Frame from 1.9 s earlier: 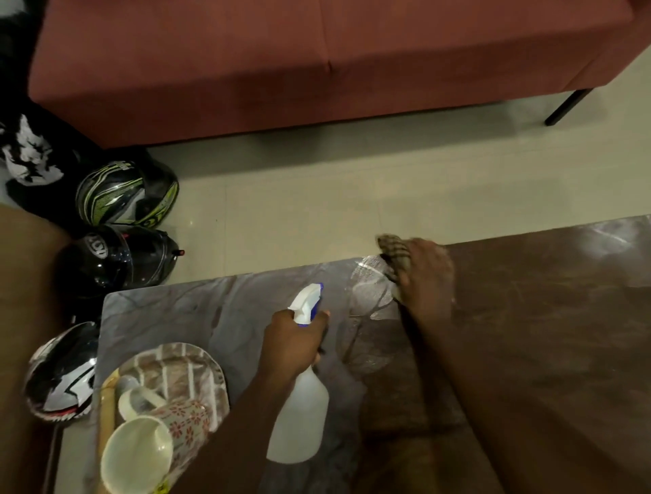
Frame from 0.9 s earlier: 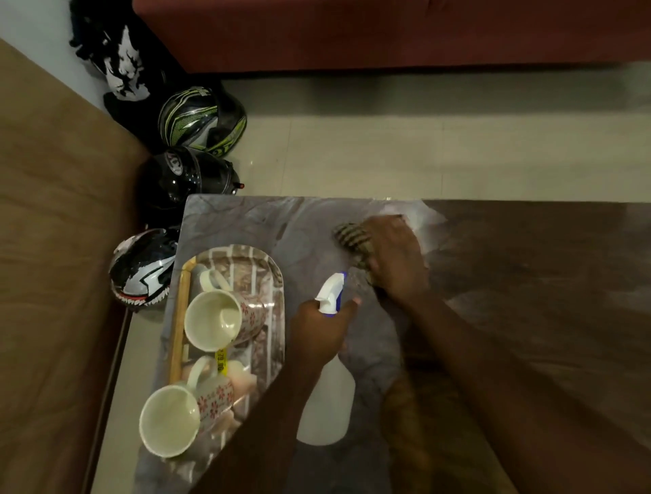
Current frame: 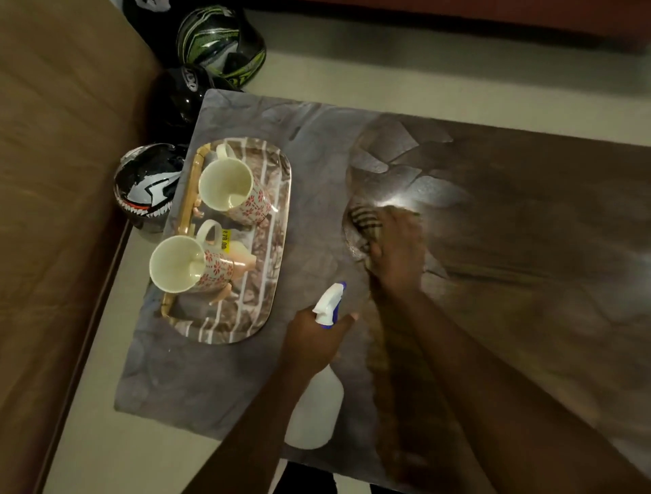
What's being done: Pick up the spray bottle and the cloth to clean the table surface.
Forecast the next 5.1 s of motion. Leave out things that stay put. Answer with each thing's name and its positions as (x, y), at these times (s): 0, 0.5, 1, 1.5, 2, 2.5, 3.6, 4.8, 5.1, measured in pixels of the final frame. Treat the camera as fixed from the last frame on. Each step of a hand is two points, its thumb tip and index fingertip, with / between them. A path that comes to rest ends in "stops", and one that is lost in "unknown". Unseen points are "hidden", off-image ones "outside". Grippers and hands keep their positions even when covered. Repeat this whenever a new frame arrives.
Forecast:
white spray bottle with blue nozzle: (318, 385) (268, 447) (241, 486) (222, 487) (241, 448) (265, 380) (304, 258) (327, 280) (305, 376)
checkered cloth: (367, 226) (328, 290) (288, 345) (294, 391) (299, 368) (321, 336) (340, 152) (364, 210) (337, 274)
left hand: (355, 315)/(342, 314) (303, 376)/(295, 379) (284, 408)/(275, 413) (263, 411)/(260, 396) (278, 372)/(274, 367) (307, 305)/(297, 306) (329, 182)/(320, 193) (362, 208)/(349, 228) (338, 297)/(330, 300)
right hand: (373, 241)/(381, 213) (336, 311)/(339, 277) (302, 367)/(307, 335) (271, 423)/(274, 389) (275, 397)/(276, 372) (313, 342)/(310, 306) (350, 161)/(354, 143) (361, 223)/(365, 201) (345, 287)/(351, 260)

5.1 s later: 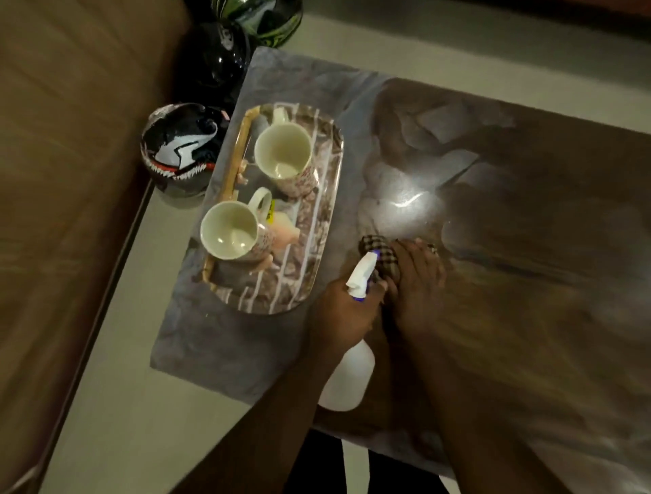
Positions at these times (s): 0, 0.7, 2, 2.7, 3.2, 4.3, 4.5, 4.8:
white spray bottle with blue nozzle: (351, 354) (250, 444) (189, 410) (269, 414) (312, 344) (551, 249) (635, 270) outside
checkered cloth: (382, 257) (284, 381) (209, 346) (322, 358) (355, 316) (527, 311) (573, 330) (587, 334)
left hand: (392, 280)/(376, 282) (246, 381)/(241, 353) (161, 350)/(165, 355) (285, 358)/(288, 333) (355, 278)/(350, 262) (647, 241)/(634, 190) outside outside
right hand: (390, 270)/(398, 243) (262, 389)/(258, 362) (179, 363)/(181, 326) (305, 374)/(304, 337) (354, 333)/(353, 294) (552, 330)/(561, 296) (606, 355)/(623, 322) (623, 362)/(638, 332)

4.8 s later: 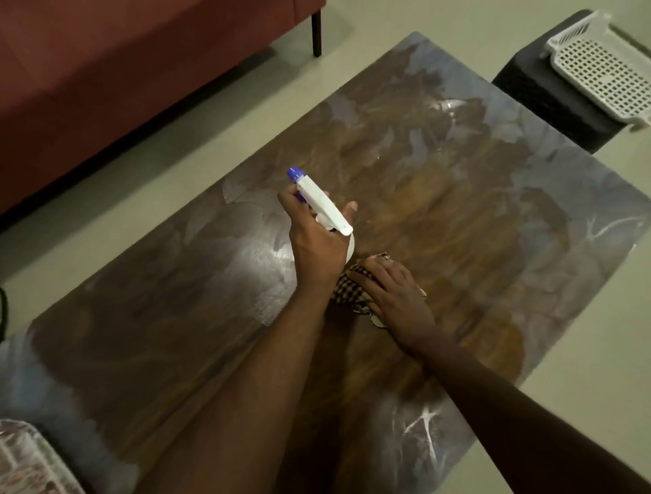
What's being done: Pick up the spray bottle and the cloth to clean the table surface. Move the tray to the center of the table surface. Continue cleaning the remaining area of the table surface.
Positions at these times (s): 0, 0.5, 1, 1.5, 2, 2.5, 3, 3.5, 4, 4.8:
white spray bottle with blue nozzle: (334, 229) (331, 232) (331, 232) (331, 232) (331, 232) (331, 232) (331, 232) (331, 232) (326, 232) (59, 367)
checkered cloth: (356, 291) (388, 282) (388, 282) (388, 282) (388, 282) (388, 282) (388, 282) (388, 282) (361, 280) (208, 364)
patterned serving tray: (31, 463) (31, 463) (31, 463) outside outside (94, 493) (235, 360) stops
cream mug with red flowers: outside outside outside outside (8, 480) (89, 395) (220, 294) (211, 305) stops
cream mug with red flowers: outside outside outside outside outside outside (231, 401) (220, 409) stops
left hand: (357, 206)/(308, 188) (305, 263)/(250, 221) outside outside outside outside (177, 379)/(181, 388) (156, 269)/(153, 259) (364, 230)/(298, 182) outside
right hand: (369, 301)/(355, 272) (325, 328)/(328, 304) outside outside outside (149, 430)/(160, 432) (277, 321)/(285, 323) (319, 297)/(323, 292) (350, 310)/(355, 273) (189, 410)/(151, 367)

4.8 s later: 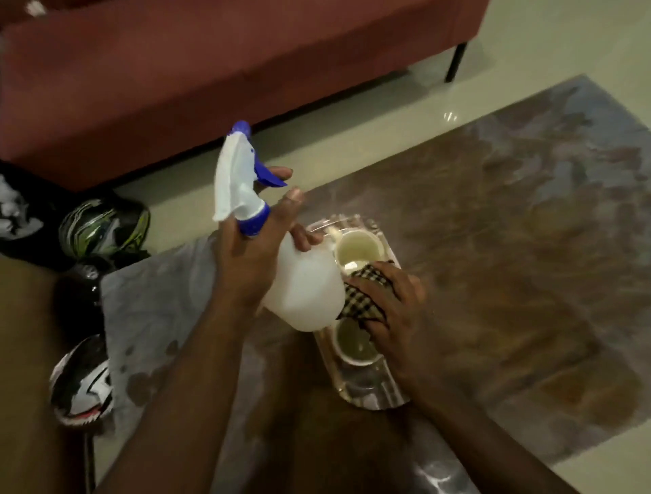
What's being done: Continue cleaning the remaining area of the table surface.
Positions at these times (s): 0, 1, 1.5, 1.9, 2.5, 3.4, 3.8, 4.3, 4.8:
white spray bottle with blue nozzle: (285, 257) (140, 417) (162, 365) (141, 354) (103, 404) (111, 432) (113, 482) outside outside
checkered cloth: (365, 295) (220, 363) (224, 317) (214, 274) (148, 279) (121, 321) (184, 322) (149, 367) (169, 418)
left hand: (299, 191)/(284, 175) (125, 356)/(130, 353) (160, 301)/(159, 315) (142, 289)/(143, 296) (95, 328)/(102, 337) (78, 359)/(90, 366) (77, 409)/(105, 393) (68, 483)/(87, 466) (52, 493)/(57, 489)
right hand: (362, 317)/(351, 275) (208, 385)/(200, 357) (205, 326)/(215, 302) (200, 287)/(211, 266) (139, 289)/(144, 269) (119, 331)/(107, 313) (160, 339)/(166, 314) (134, 388)/(134, 360) (148, 441)/(145, 412)

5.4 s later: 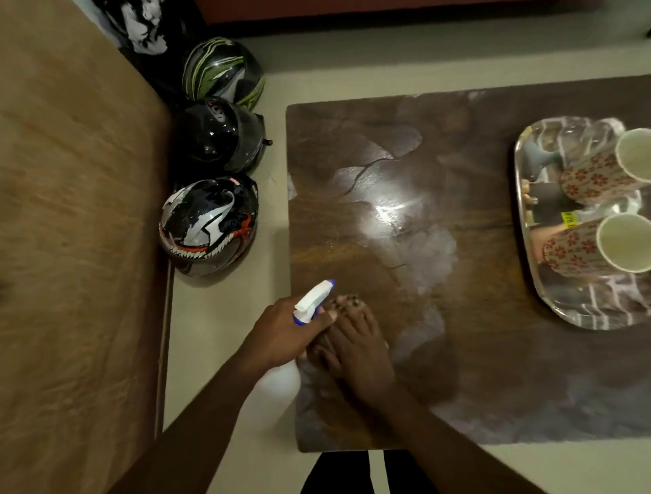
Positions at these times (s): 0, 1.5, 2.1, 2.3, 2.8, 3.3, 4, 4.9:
white spray bottle with blue nozzle: (280, 375) (294, 235) (291, 267) (289, 277) (270, 391) (321, 406) (579, 263) outside
checkered cloth: (341, 311) (323, 157) (328, 244) (298, 350) (319, 343) (395, 411) (582, 352) outside
left hand: (334, 311)/(322, 319) (318, 158)/(313, 162) (318, 190)/(326, 189) (319, 197)/(321, 197) (299, 316)/(289, 321) (350, 340)/(345, 341) outside outside
right hand: (326, 339)/(320, 313) (299, 192)/(295, 166) (332, 261)/(331, 237) (308, 362)/(296, 334) (306, 378)/(296, 349) (404, 420)/(392, 390) (589, 368)/(579, 324) outside

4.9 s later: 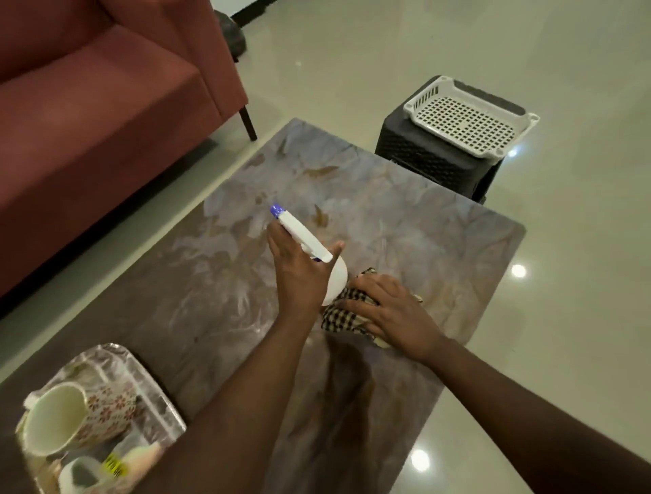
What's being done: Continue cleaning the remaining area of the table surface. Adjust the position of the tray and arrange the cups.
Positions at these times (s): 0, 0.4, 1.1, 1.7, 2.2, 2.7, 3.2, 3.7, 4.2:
checkered cloth: (351, 312) (351, 311) (370, 309) stops
patterned serving tray: (102, 433) (102, 433) (102, 433) (102, 433) (125, 452) (171, 430) (166, 429) (169, 434) (158, 433)
cream mug with red flowers: (76, 416) (76, 416) (76, 416) (76, 416) (100, 398) (115, 433) (106, 438) (121, 462) (111, 455)
cream mug with red flowers: (92, 481) (92, 481) (92, 481) (92, 481) outside (206, 417) (202, 420) (207, 398) (197, 402)
left hand: (350, 241)/(290, 206) (351, 244)/(293, 219) (149, 399)/(131, 363) outside outside (188, 485)/outside outside outside outside
right hand: (359, 320)/(343, 297) (358, 324)/(350, 301) (157, 410)/(161, 387) (146, 446)/(146, 417) (132, 429)/(160, 410) (169, 360)/(162, 355) (236, 365)/(236, 348) (216, 330)/(204, 316) (198, 329)/(201, 311)

